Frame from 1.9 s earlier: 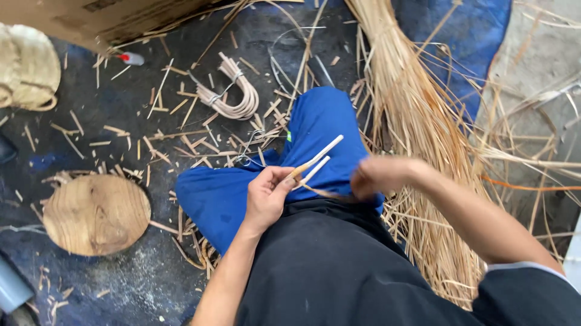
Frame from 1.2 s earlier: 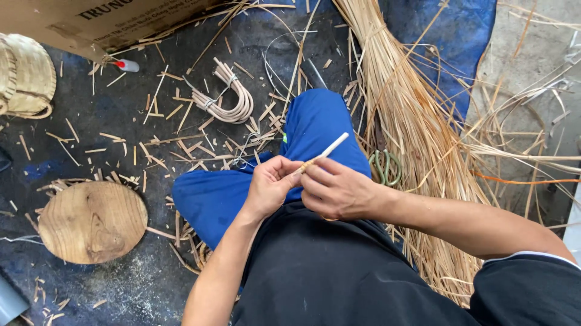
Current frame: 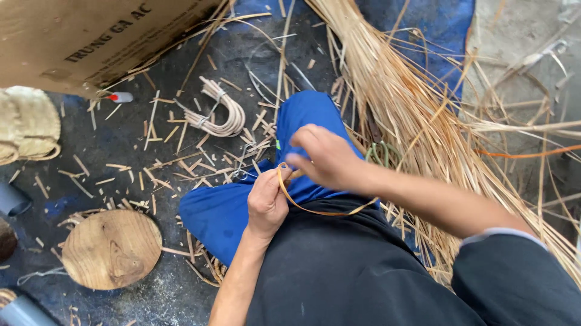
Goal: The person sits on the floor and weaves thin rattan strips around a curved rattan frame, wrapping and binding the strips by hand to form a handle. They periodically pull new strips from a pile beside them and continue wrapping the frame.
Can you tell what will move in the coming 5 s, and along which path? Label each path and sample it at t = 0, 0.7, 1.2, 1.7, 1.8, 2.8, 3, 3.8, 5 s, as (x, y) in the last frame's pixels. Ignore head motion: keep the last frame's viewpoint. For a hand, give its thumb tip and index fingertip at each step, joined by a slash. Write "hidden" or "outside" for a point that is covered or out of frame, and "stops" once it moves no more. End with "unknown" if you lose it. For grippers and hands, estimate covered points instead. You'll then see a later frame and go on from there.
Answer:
U-shaped rattan handle frame: (287, 174) (287, 172) (292, 166) (298, 166) (298, 166) (303, 166) (305, 168) (305, 176) (300, 169)
long thin rattan strip: (318, 213) (324, 145) (301, 182) (308, 181) (309, 182) (346, 210) (313, 220) (312, 237) (313, 211)
left hand: (285, 181)/(289, 171) (279, 178)/(279, 169) (288, 173)/(288, 166) (295, 175)/(295, 170) (296, 175)/(296, 169) (299, 175)/(301, 169) (299, 175)/(301, 170) (301, 181)/(303, 177) (293, 174)/(295, 171)
right hand: (291, 172)/(297, 161) (343, 129)/(339, 132) (307, 194)/(304, 177) (313, 184)/(318, 180) (314, 187)/(319, 183) (321, 190)/(341, 198) (316, 205)/(322, 198) (322, 211)/(308, 202) (321, 222)/(310, 217)

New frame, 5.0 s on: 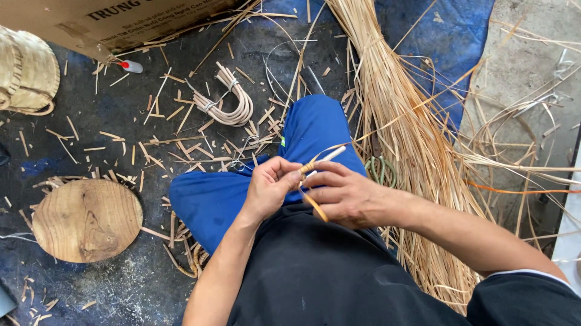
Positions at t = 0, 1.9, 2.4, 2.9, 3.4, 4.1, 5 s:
U-shaped rattan handle frame: (305, 169) (295, 171) (293, 179) (298, 178) (293, 162) (302, 185) (320, 193)
long thin rattan strip: (318, 208) (401, 210) (348, 164) (458, 166) (401, 193) (334, 225) (366, 189)
left hand: (298, 173)/(300, 170) (288, 175)/(287, 172) (290, 185)/(289, 182) (295, 186)/(295, 184) (289, 169)/(290, 166) (301, 192)/(304, 189) (311, 196)/(310, 188)
right hand: (324, 221)/(315, 214) (578, 234)/(570, 243) (317, 110)/(329, 95) outside unknown

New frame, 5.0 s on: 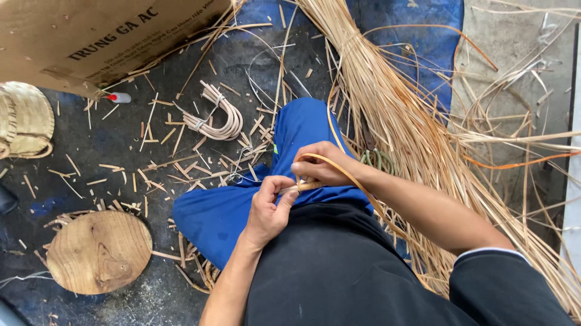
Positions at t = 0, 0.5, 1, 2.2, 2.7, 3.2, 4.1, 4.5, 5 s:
U-shaped rattan handle frame: (304, 187) (310, 189) (302, 184) (303, 176) (303, 185) (309, 188) (306, 176) (300, 172) (294, 168)
long thin rattan strip: (350, 177) (353, 178) (377, 167) (319, 201) (321, 205) (339, 192) (380, 161) (350, 145) (364, 139)
left hand: (295, 191)/(292, 183) (301, 192)/(301, 184) (296, 189)/(300, 183) (297, 179)/(301, 173) (304, 185)/(307, 181) (304, 190)/(303, 178) (294, 178)/(297, 172) (290, 176)/(293, 171) (285, 172)/(289, 168)
right hand: (294, 170)/(298, 175) (298, 172)/(302, 178) (382, 155)/(398, 152) (335, 212)/(333, 197) (308, 186)/(301, 181) (301, 170)/(306, 176) (369, 150)/(342, 146) (361, 151)/(354, 132) (399, 156)/(404, 147)

